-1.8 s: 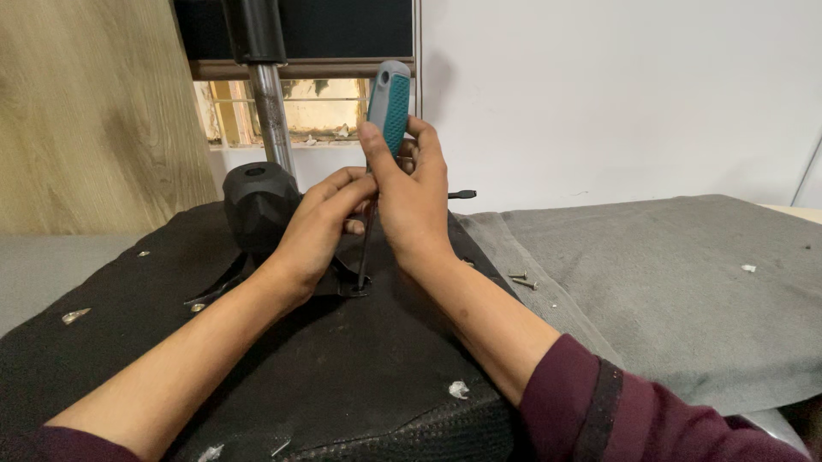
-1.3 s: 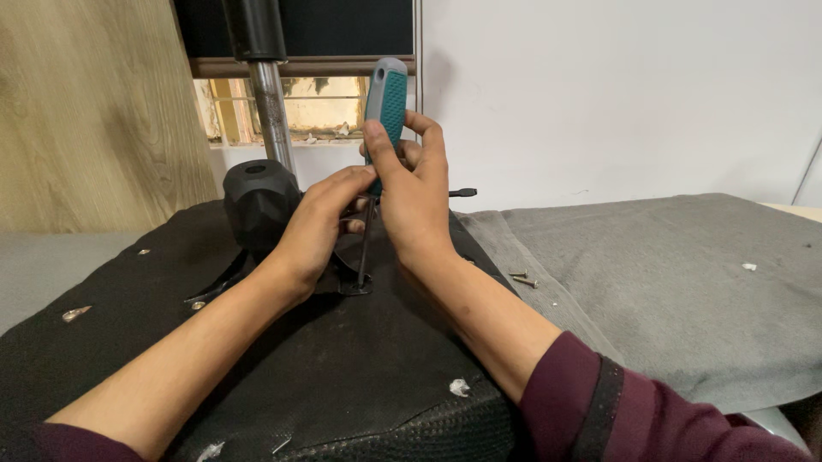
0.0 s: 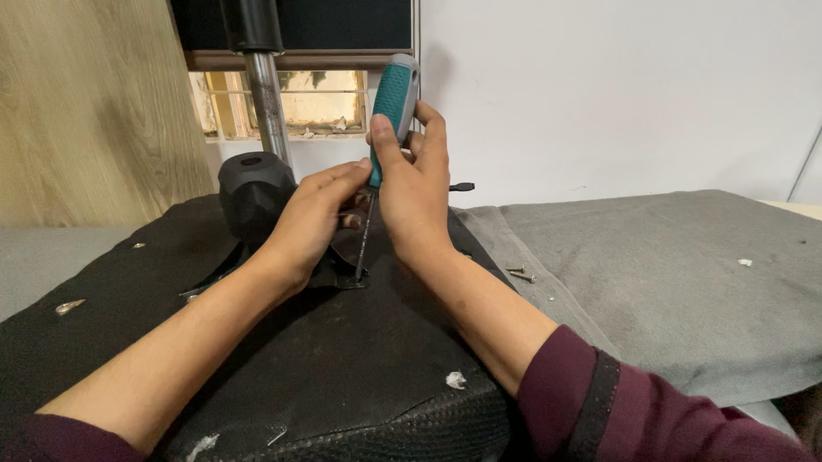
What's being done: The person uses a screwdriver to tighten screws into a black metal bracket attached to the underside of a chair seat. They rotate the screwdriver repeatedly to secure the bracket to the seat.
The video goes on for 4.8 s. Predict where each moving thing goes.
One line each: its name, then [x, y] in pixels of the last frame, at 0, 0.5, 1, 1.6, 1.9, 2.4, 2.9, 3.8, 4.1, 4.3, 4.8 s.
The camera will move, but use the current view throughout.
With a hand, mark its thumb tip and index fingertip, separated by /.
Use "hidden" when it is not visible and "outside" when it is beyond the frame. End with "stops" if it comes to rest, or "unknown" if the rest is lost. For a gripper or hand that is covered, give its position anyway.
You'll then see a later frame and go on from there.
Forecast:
teal and grey screwdriver: [389, 128] [385, 131] [376, 125] [385, 119] [371, 130] [389, 126] [362, 132] hidden hidden hidden [368, 204]
left hand: [366, 165]/[385, 186] [354, 166]/[384, 165] [351, 161]/[385, 170] [362, 159]/[387, 162] [368, 162]/[382, 166] [367, 161]/[390, 172] [361, 150]/[377, 172] [367, 172]/[381, 177] [379, 179]/[390, 182] [376, 175]/[386, 178] [380, 171]/[386, 171]
right hand: [382, 117]/[406, 103] [354, 116]/[364, 139] [355, 121]/[368, 112] [365, 115]/[374, 112] [385, 121]/[393, 107] [372, 125]/[393, 111] [372, 125]/[396, 106] [463, 17]/[342, 18] outside outside outside/[300, 33]

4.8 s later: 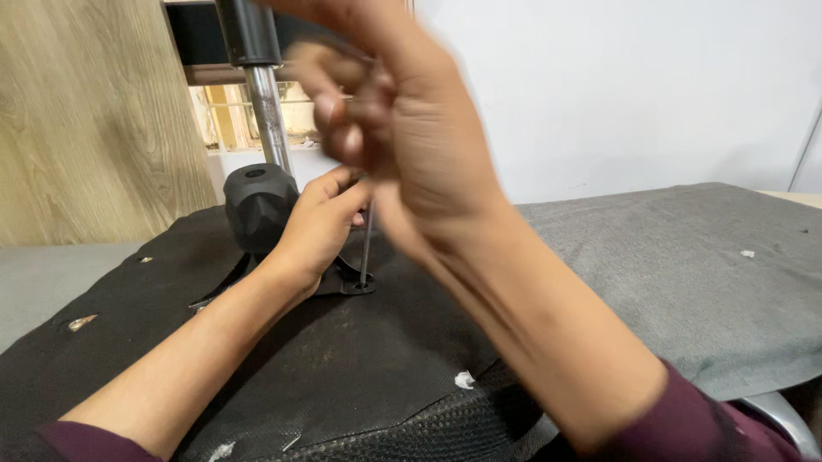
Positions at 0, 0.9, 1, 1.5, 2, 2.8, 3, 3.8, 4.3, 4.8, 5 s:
teal and grey screwdriver: [370, 212] [370, 159] [379, 140] [365, 152] [363, 157] [373, 156] [367, 158] [366, 152] [363, 147] [367, 149] [372, 152]
left hand: [381, 179]/[387, 179] [363, 171]/[386, 171] [368, 171]/[385, 172] [350, 170]/[376, 179] [342, 174]/[371, 177] [357, 176]/[381, 169] [367, 181]/[388, 176] [350, 166]/[381, 177] [356, 163]/[383, 172] [347, 163]/[382, 173] [363, 171]/[381, 167]
right hand: [367, 2]/[303, 52] [370, 127]/[379, 119] [359, 131]/[374, 125] [359, 133]/[375, 116] [369, 133]/[366, 127] [375, 132]/[378, 125] [377, 129]/[381, 119] [364, 129]/[375, 115] [372, 125]/[378, 122] [379, 119]/[370, 124] [374, 115]/[365, 125]

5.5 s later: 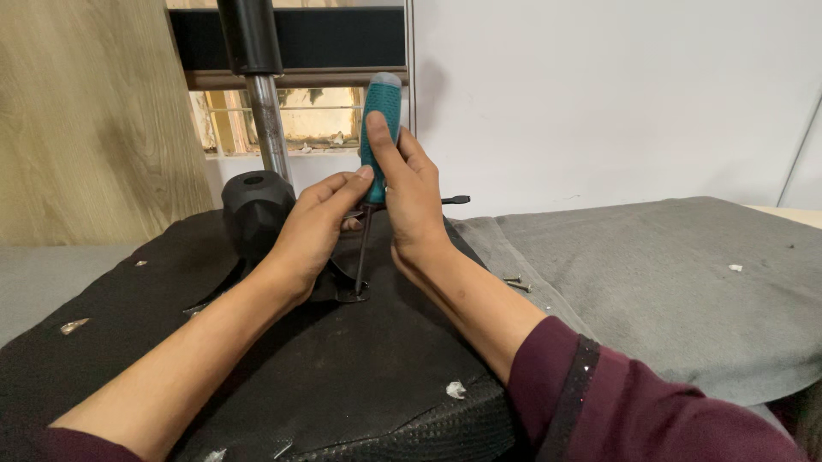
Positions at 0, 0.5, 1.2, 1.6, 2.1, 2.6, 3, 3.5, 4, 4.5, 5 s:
teal and grey screwdriver: [371, 157] [363, 156] [364, 144] [360, 151] [358, 152] [354, 155] [364, 149] [360, 140] [379, 142] [366, 140] [355, 152]
left hand: [366, 172]/[387, 190] [356, 165]/[383, 183] [355, 172]/[365, 185] [346, 168]/[373, 181] [363, 172]/[366, 190] [337, 173]/[371, 188] [351, 176]/[372, 184] [354, 174]/[379, 194] [360, 181]/[374, 184] [360, 182]/[369, 190] [348, 172]/[374, 190]
right hand: [379, 120]/[356, 126] [385, 125]/[357, 141] [362, 139]/[367, 137] [371, 132]/[370, 129] [378, 130]/[367, 130] [373, 140]/[356, 138] [362, 133]/[352, 150] [353, 140]/[350, 150] [361, 135]/[358, 153] [358, 137]/[349, 151] [367, 132]/[361, 134]

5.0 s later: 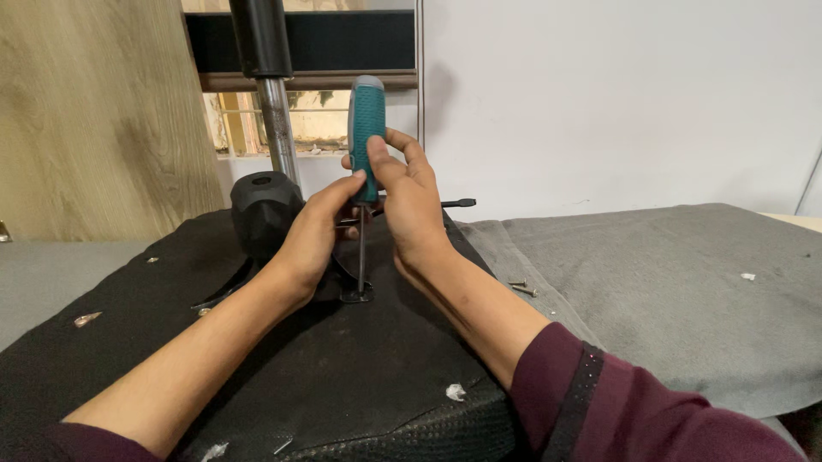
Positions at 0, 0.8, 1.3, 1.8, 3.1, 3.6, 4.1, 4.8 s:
teal and grey screwdriver: [362, 157] [364, 159] [366, 162] [375, 161] [379, 163] [382, 164] [381, 164] [388, 154]
left hand: [355, 176]/[381, 195] [365, 179]/[379, 190] [351, 172]/[383, 187] [370, 180]/[380, 190] [372, 183]/[385, 191] [367, 184]/[391, 190] [360, 183]/[386, 188] [379, 186]/[391, 194]
right hand: [375, 137]/[369, 139] [374, 137]/[366, 133] [383, 141]/[372, 132] [383, 142]/[379, 129] [390, 138]/[386, 129] [395, 138]/[399, 127] [395, 133]/[394, 125] [383, 133]/[387, 127]

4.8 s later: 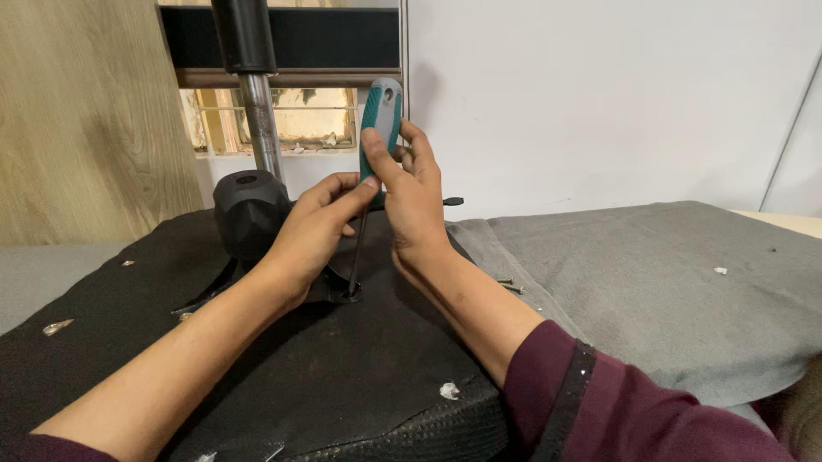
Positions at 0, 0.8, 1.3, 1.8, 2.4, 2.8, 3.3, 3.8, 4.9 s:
teal and grey screwdriver: [376, 151] [372, 162] [369, 160] [376, 143] [359, 152] [376, 146] [382, 148] [362, 157] [363, 151]
left hand: [368, 184]/[380, 191] [357, 181]/[376, 182] [354, 180]/[376, 189] [365, 175]/[379, 191] [352, 172]/[373, 187] [362, 177]/[376, 185] [365, 182]/[382, 192] [360, 174]/[381, 190] [358, 178]/[372, 188]
right hand: [371, 130]/[375, 123] [381, 130]/[390, 116] [376, 132]/[374, 129] [360, 136]/[358, 138] [367, 137]/[370, 122] [363, 133]/[376, 115] [368, 128]/[355, 139] [373, 132]/[364, 129] [370, 131]/[359, 133]

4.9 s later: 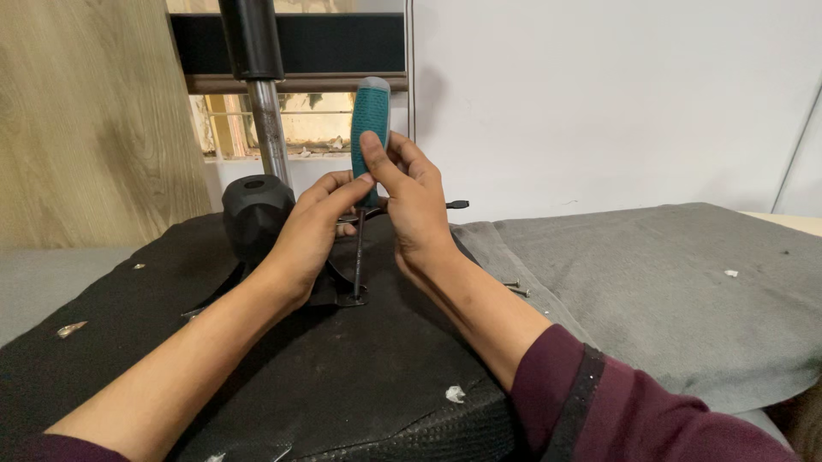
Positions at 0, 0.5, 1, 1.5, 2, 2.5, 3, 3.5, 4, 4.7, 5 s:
teal and grey screwdriver: [366, 154] [366, 161] [375, 162] [367, 164] [375, 168] [382, 164] [375, 160] stops
right hand: [373, 135]/[362, 136] [371, 133]/[368, 131] [392, 135]/[374, 135] [384, 136]/[372, 128] [385, 130]/[396, 109] [406, 128]/[384, 125] [386, 127]/[365, 134] [377, 129]/[360, 132] [384, 125]/[360, 136] [389, 126]/[367, 132] [385, 126]/[366, 137]

